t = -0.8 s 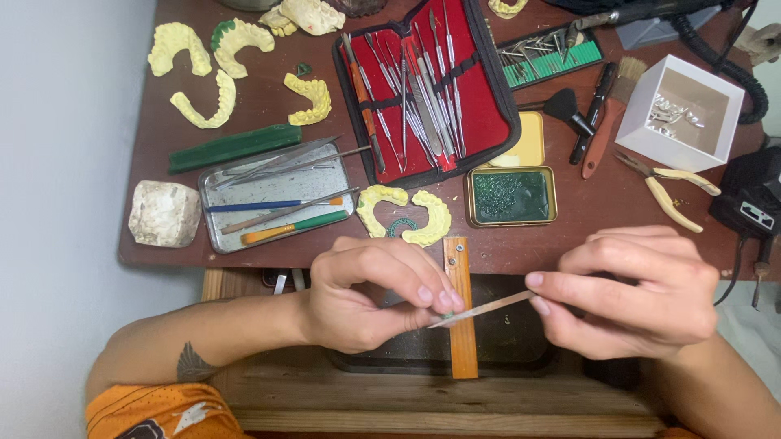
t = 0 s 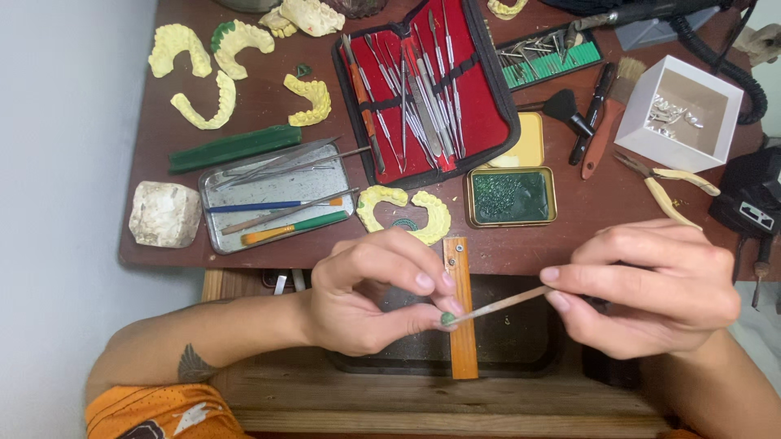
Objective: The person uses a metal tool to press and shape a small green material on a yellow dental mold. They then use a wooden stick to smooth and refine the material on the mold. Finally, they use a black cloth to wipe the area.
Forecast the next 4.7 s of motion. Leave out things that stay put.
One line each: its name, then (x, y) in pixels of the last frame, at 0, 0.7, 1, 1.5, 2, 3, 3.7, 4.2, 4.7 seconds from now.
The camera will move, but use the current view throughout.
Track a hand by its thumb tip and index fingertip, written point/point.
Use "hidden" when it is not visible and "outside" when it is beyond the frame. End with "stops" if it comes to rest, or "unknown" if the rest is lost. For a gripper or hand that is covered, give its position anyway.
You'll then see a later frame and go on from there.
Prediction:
thin metal needle file: (519, 298) (534, 272) (562, 201) (543, 234) (557, 232) stops
small green wax piece: (448, 318) (451, 313) (441, 281) (428, 235) (417, 197) (444, 254) hidden hidden hidden
black soft-bristled brush: (569, 112) (569, 112) (569, 112) (569, 112) (569, 112) (531, 190) (484, 293) (490, 301) (490, 289)
left hand: (441, 321)/(423, 288) (448, 316)/(424, 269) (462, 307)/(458, 298) (429, 241)/(419, 226) (430, 211)/(405, 203) (459, 264)/(434, 232) (463, 278)/(479, 244) (464, 287)/(481, 244) (464, 293)/(475, 244)
right hand: (550, 281)/(552, 273) (559, 263)/(566, 258) (583, 213)/(585, 197) (559, 238)/(560, 229) (427, 216)/(456, 199) (535, 198)/(536, 180) (491, 314)/(485, 295) (497, 325)/(487, 317) (503, 316)/(485, 291)

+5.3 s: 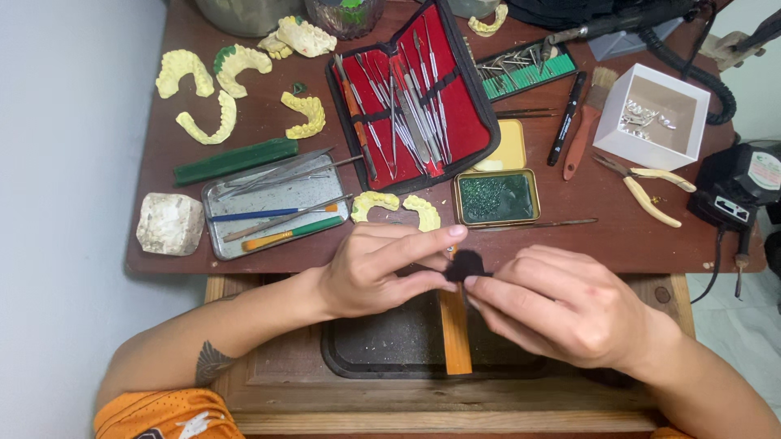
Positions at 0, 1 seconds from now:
right hand: (479, 303)/(474, 280) (483, 314)/(489, 295)

